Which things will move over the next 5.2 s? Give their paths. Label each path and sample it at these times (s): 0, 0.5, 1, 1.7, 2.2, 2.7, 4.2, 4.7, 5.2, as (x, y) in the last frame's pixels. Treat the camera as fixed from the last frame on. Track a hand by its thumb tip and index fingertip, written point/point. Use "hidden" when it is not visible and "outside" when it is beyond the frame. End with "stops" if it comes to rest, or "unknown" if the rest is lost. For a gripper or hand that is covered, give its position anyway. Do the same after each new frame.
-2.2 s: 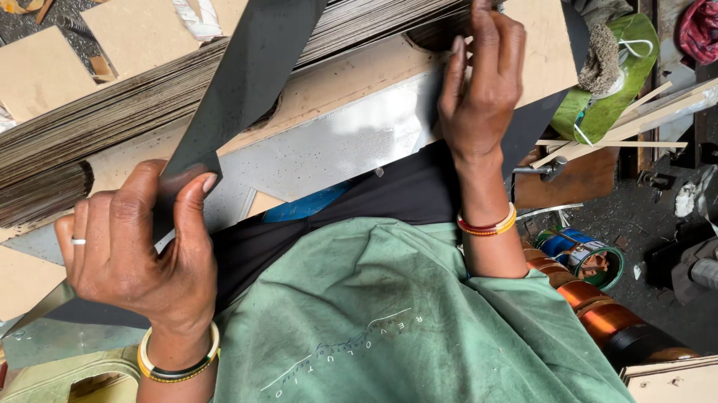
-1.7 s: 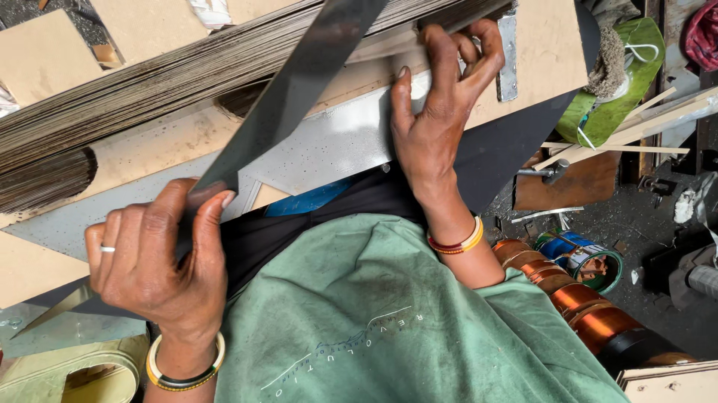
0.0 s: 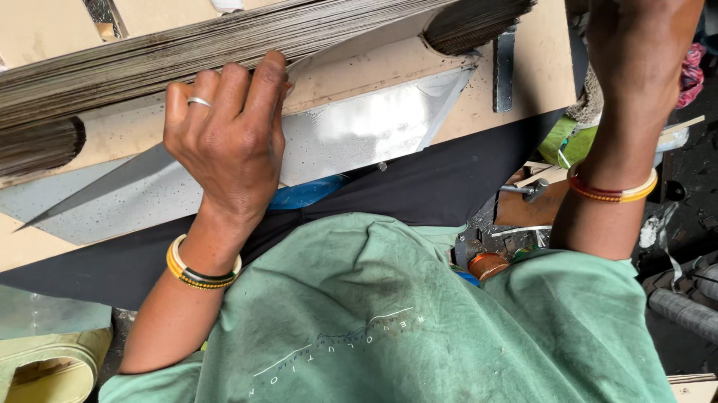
long gray metal lamination sheet: (301, 74) (263, 69) (268, 66) (264, 59) (243, 58) (246, 63) (200, 70) hidden hidden
left hand: (287, 72)/(277, 53) (180, 63)/(195, 45) (170, 64)/(180, 77) (191, 53)/(191, 69) (142, 69)/(159, 57) (145, 76)/(159, 75) (172, 92)/(104, 26) (207, 86)/outside (204, 94)/outside

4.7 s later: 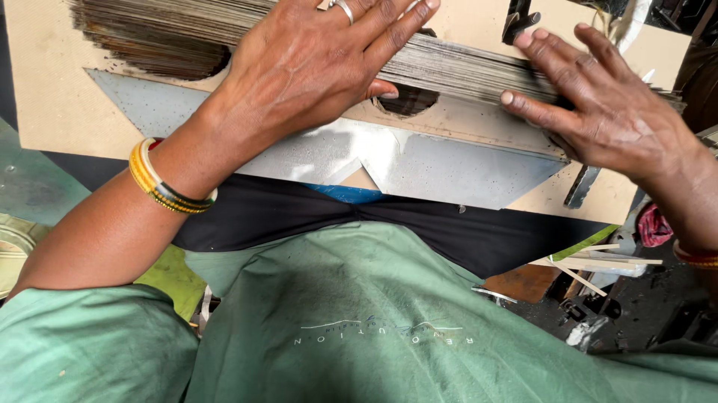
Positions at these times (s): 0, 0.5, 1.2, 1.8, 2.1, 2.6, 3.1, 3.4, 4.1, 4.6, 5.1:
notched gray metal lamination sheet: (361, 146) (361, 146) (361, 146) (362, 145) (361, 139) (369, 141) (371, 140) (374, 138) stops
left hand: (390, 93)/outside (375, 95)/(404, 8) (364, 96)/(408, 22) (349, 172)/(346, 108) (352, 176)/(349, 108) (356, 173)/(353, 109) (359, 166)/(342, 110) (361, 164)/(341, 111) (355, 160)/(341, 121) (353, 160)/(339, 119) (365, 167)/(357, 106)
right hand: (540, 131)/(492, 106) (539, 117)/(480, 118) (549, 97)/(477, 103) (375, 178)/(403, 121) (380, 175)/(402, 121) (384, 180)/(409, 126) (381, 184)/(404, 122) (384, 183)/(408, 122) (388, 177)/(408, 121) (386, 176)/(404, 119) (383, 168)/(403, 111)

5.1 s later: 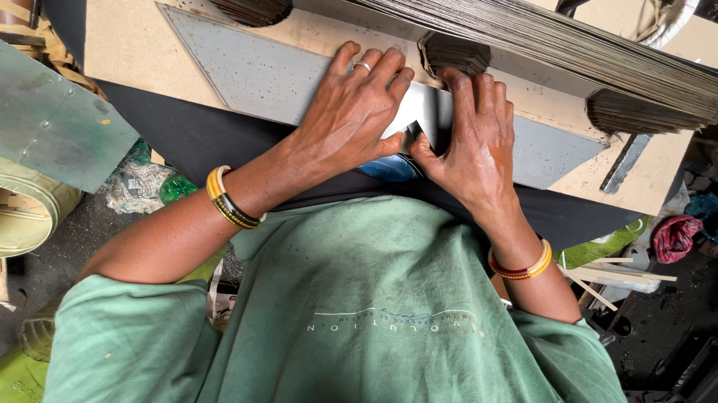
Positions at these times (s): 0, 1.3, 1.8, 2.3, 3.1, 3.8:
notched gray metal lamination sheet: (418, 106) (358, 56) (390, 34) (390, 26) (562, 69) (550, 66)
left hand: (400, 136)/(400, 71) outside unknown
right hand: (420, 137)/(447, 76) (506, 126)/(497, 125) (503, 87)/(502, 79) (523, 89)/(512, 84) (585, 147)/(589, 134) (571, 147)/(586, 131)

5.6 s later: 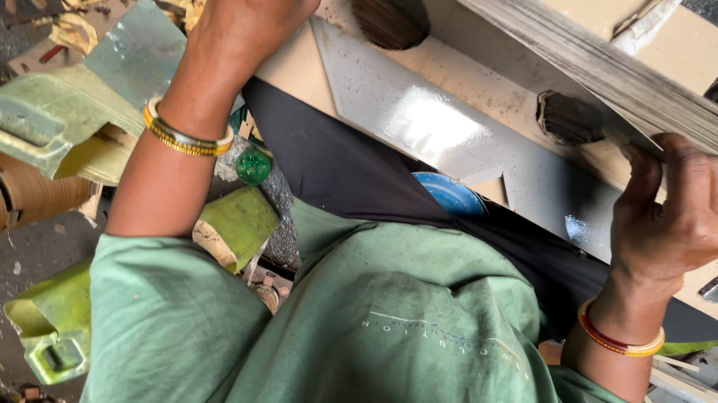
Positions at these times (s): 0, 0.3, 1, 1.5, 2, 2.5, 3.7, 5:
notched gray metal lamination sheet: (561, 84) (567, 92) (622, 124) (631, 124) (616, 112) (585, 116) hidden hidden
right hand: (641, 172)/(650, 160) (672, 162)/(703, 158) (683, 162)/(704, 152) (691, 144)/(707, 137) (666, 159)/(706, 133) (684, 173)/(686, 123) (517, 201)/(581, 150) (508, 200)/(563, 144)

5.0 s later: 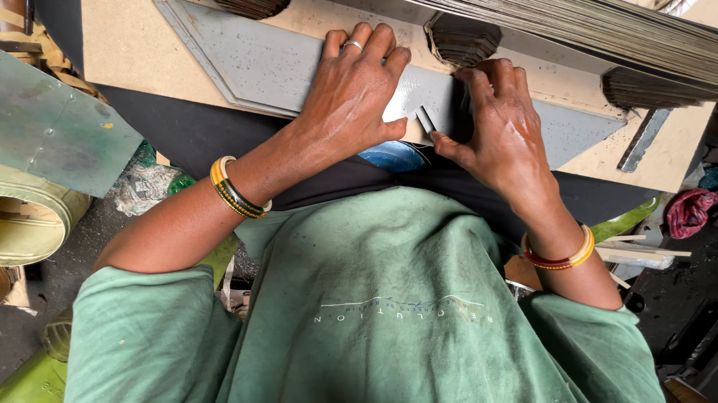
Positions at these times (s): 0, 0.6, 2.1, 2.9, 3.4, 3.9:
notched gray metal lamination sheet: (422, 92) (407, 91) (431, 86) (406, 86) (416, 85) (457, 91)
left hand: (398, 123)/(398, 58) (396, 129)/(392, 60) (405, 119)/(402, 58) (404, 119)/(393, 60) (407, 119)/(396, 55) (424, 127)/(426, 58)
right hand: (433, 143)/(464, 71) (423, 139)/(447, 76) (432, 134)/(461, 75) (428, 127)/(452, 63) (434, 123)/(458, 69) (453, 136)/(487, 76)

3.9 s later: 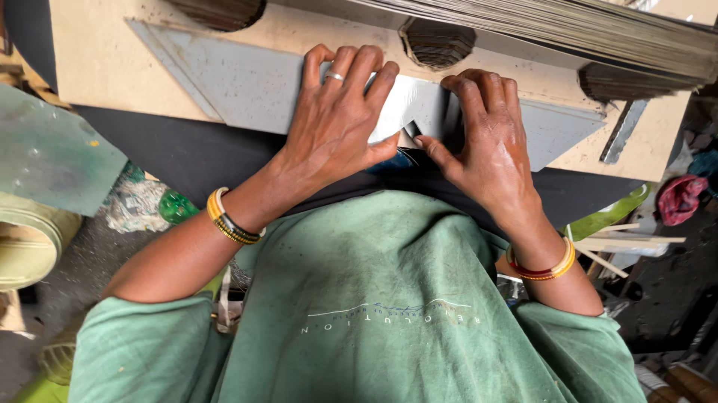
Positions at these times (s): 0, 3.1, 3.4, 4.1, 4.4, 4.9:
notched gray metal lamination sheet: (413, 101) (496, 24) (519, 20) (520, 21) (525, 14) (523, 12)
thin blade tool with black taped handle: (623, 132) hidden hidden (667, 151) outside (665, 105)
left hand: (393, 134)/(386, 68) outside (484, 21)/outside outside outside outside
right hand: (421, 142)/(448, 82) outside outside (669, 171)/(671, 164) (714, 261)/(696, 237) (638, 90)/(655, 79)

